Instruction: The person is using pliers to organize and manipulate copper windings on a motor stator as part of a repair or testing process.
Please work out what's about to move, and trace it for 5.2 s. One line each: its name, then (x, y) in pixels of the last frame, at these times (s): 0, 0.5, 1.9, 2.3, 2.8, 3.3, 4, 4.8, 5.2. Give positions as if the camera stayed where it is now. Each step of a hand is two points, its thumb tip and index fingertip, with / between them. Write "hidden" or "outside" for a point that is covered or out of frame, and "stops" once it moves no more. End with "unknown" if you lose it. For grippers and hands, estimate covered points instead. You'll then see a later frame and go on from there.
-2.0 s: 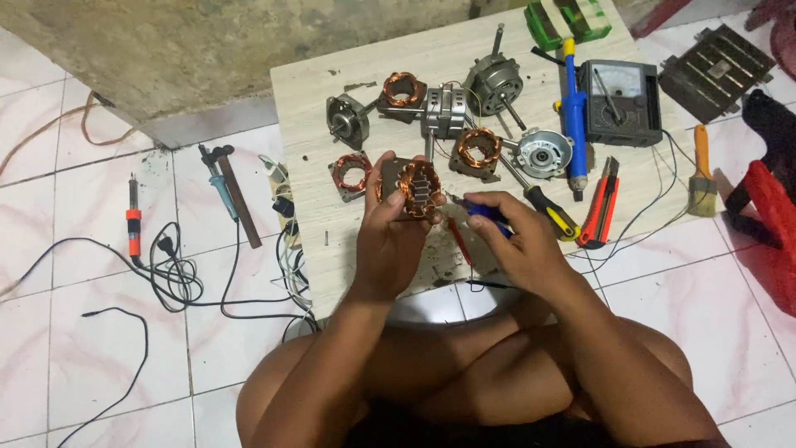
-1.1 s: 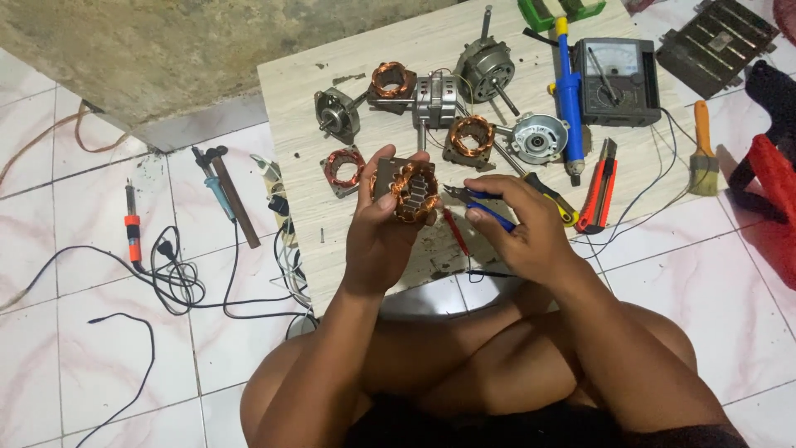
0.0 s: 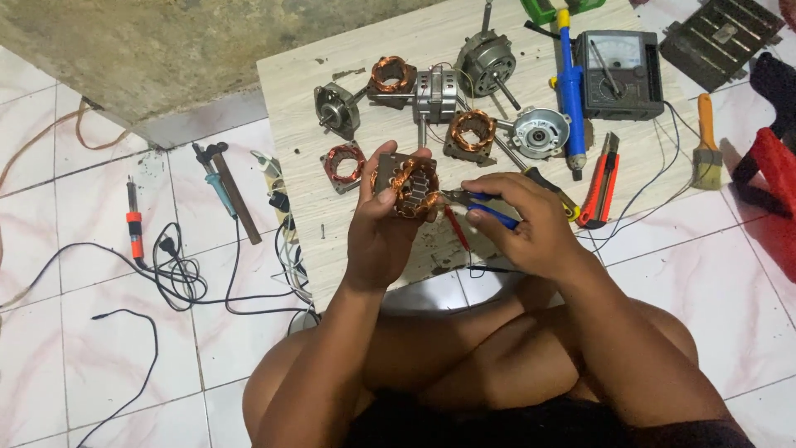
copper-wound motor stator: (407, 185) (407, 186) (408, 180) (419, 185) (419, 195) (417, 197) (424, 201) stops
left hand: (389, 189)/(391, 140) (390, 190)/(393, 141) (368, 178)/(401, 152) (374, 175)/(427, 166) (384, 166)/(418, 179) (372, 171)/(428, 190) (383, 174)/(434, 194) (386, 171)/(415, 185) (398, 176)/(406, 179)

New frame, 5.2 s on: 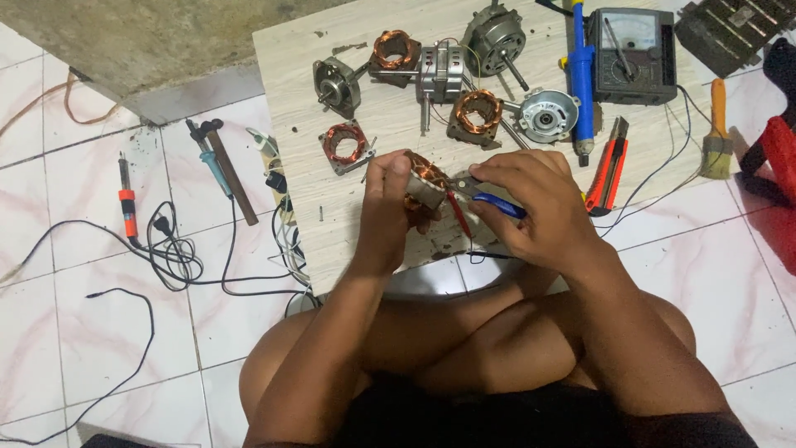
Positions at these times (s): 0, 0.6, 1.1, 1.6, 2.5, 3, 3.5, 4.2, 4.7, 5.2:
copper-wound motor stator: (424, 183) (432, 197) (432, 199) (421, 194) (424, 197) (419, 195) (415, 181) (421, 182) (419, 179) (416, 174)
blue-handled cutting pliers: (488, 195) (489, 205) (491, 209) (492, 206) (478, 203) (488, 196) (479, 194) (473, 196) (475, 192) (494, 174)
left hand: (399, 155)/(406, 159) (421, 160)/(427, 178) (415, 155)/(430, 186) (403, 154)/(422, 183) (403, 150)/(433, 192) (399, 149)/(431, 185) (385, 144)/(426, 173) (392, 148)/(428, 173) (385, 143)/(426, 169) (384, 150)/(421, 148)
right hand: (471, 200)/(473, 172) (470, 213)/(467, 190) (476, 221)/(470, 195) (483, 223)/(475, 196) (460, 208)/(461, 186) (474, 202)/(478, 177) (461, 197)/(466, 168) (459, 198)/(458, 174) (456, 199)/(460, 174) (481, 188)/(484, 158)

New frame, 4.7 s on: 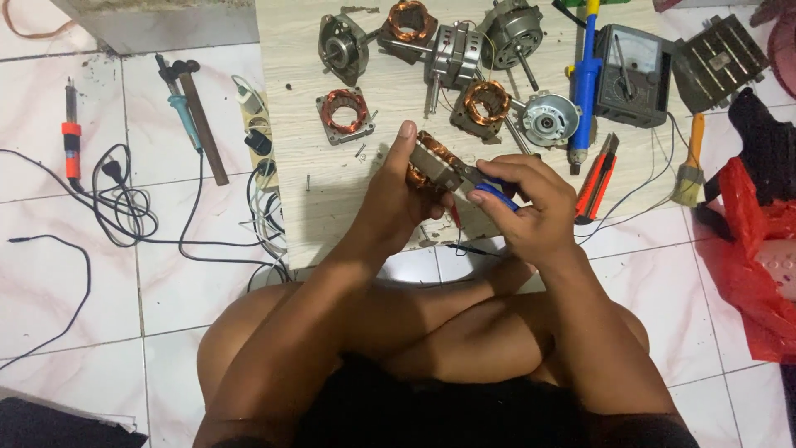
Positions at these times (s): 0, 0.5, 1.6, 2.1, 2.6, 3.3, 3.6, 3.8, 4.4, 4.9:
copper-wound motor stator: (433, 162) (429, 156) (433, 154) (437, 154) (432, 153) (431, 179) (430, 178) (431, 177) (426, 175) (421, 159)
blue-handled cutting pliers: (490, 185) (510, 170) (487, 192) (485, 193) (501, 184) (498, 178) (499, 178) (494, 181) (491, 184) (505, 174)
left hand: (407, 116)/(439, 153) (403, 124)/(437, 129) (402, 142)/(428, 107) (416, 158)/(435, 111) (408, 141)/(432, 109) (454, 166)/(456, 155) (448, 161)/(451, 158) (448, 166)/(450, 164) (453, 170)/(449, 163) (398, 122)/(420, 117)
right hand: (468, 189)/(478, 164) (494, 182)/(503, 152) (472, 193)/(481, 165) (472, 195)/(477, 173) (481, 189)/(490, 168) (481, 186)/(489, 166) (483, 186)/(490, 165) (476, 188)/(485, 164) (480, 194)/(483, 175) (489, 179)/(491, 151)

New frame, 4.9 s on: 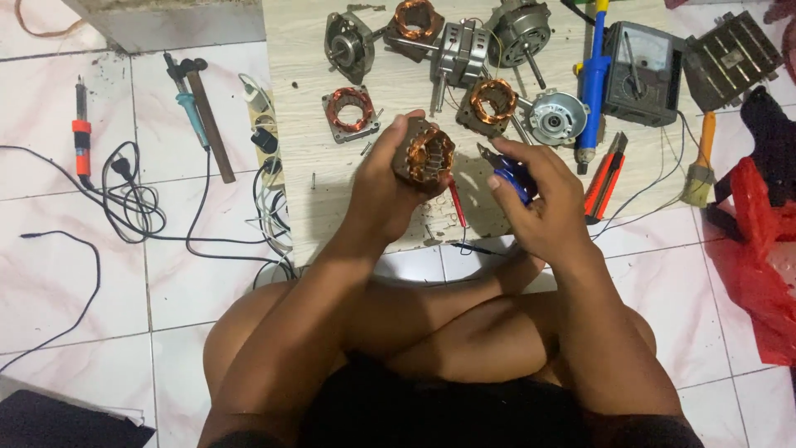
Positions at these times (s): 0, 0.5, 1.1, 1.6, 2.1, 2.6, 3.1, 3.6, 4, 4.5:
copper-wound motor stator: (424, 156) (433, 152) (443, 157) (416, 140) (425, 145) (434, 152) (430, 147) stops
blue-handled cutting pliers: (509, 171) (491, 193) (488, 196) (500, 182) (489, 187) (488, 185) (495, 186) (485, 190) stops
left hand: (401, 118)/(423, 113) (421, 134)/(431, 110) (441, 149)/(451, 126) (393, 119)/(402, 97) (391, 115)/(421, 126) (403, 119)/(438, 132) (399, 117)/(431, 124) (392, 126)/(411, 123) (397, 130)/(413, 122) (399, 130)/(411, 119)
right hand: (493, 176)/(495, 147) (476, 195)/(480, 170) (476, 198)/(476, 179) (486, 185)/(492, 161) (472, 184)/(481, 160) (472, 181)/(480, 157) (475, 190)/(483, 170) (468, 195)/(476, 168) stops

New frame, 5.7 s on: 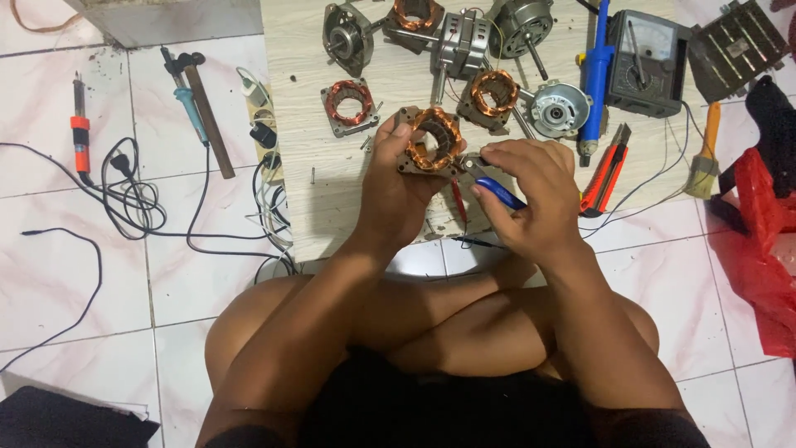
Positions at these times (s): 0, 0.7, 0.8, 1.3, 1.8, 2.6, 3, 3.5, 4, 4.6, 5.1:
copper-wound motor stator: (432, 142) (429, 138) (429, 137) (425, 141) (429, 145) (427, 143) (414, 141) (435, 146) (435, 152) stops
left hand: (401, 124)/(411, 111) (404, 126)/(407, 105) (404, 125)/(406, 102) (407, 134)/(405, 100) (415, 141)/(407, 106) (435, 163)/(421, 110) (406, 140)/(400, 100) (397, 114)/(427, 123) (402, 121)/(439, 133) (413, 126)/(452, 140) (406, 119)/(451, 143)
right hand: (472, 179)/(482, 153) (472, 191)/(478, 170) (474, 188)/(479, 168) (474, 185)/(481, 161) (474, 191)/(477, 170) (503, 175)/(499, 162) (467, 189)/(476, 158) (469, 181)/(482, 155) (467, 187)/(475, 163) (479, 180)/(485, 160) (477, 177)/(488, 152)

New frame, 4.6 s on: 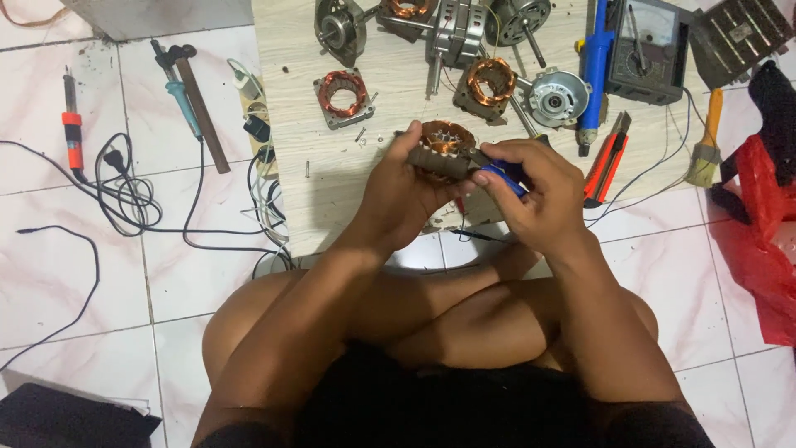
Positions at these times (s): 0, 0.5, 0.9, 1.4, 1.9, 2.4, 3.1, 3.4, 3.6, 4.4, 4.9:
copper-wound motor stator: (443, 149) (438, 147) (440, 149) (439, 150) (442, 165) (436, 154) (435, 162) (436, 160) (432, 158) (431, 158) (427, 163)
blue-handled cutting pliers: (501, 172) (498, 174) (497, 173) (496, 175) (498, 184) (497, 177) (489, 179) (498, 178) (494, 178) (489, 179) (490, 188)
left hand: (412, 119)/(452, 133) (405, 111)/(451, 136) (409, 109)/(454, 134) (412, 111)/(448, 133) (424, 119)/(460, 155) (402, 101)/(452, 156) (404, 108)/(453, 158) (407, 112)/(426, 144) (401, 107)/(438, 152) (403, 112)/(421, 147) (419, 126)/(410, 140)
right hand: (479, 173)/(486, 153) (477, 170)/(489, 145) (477, 171)/(486, 148) (476, 173)/(484, 148) (476, 185)/(483, 161) (475, 176)/(486, 148) (470, 178)/(477, 155) (478, 177)/(488, 151) (474, 176)/(482, 151) (470, 177)/(477, 154) (473, 185)/(473, 168)

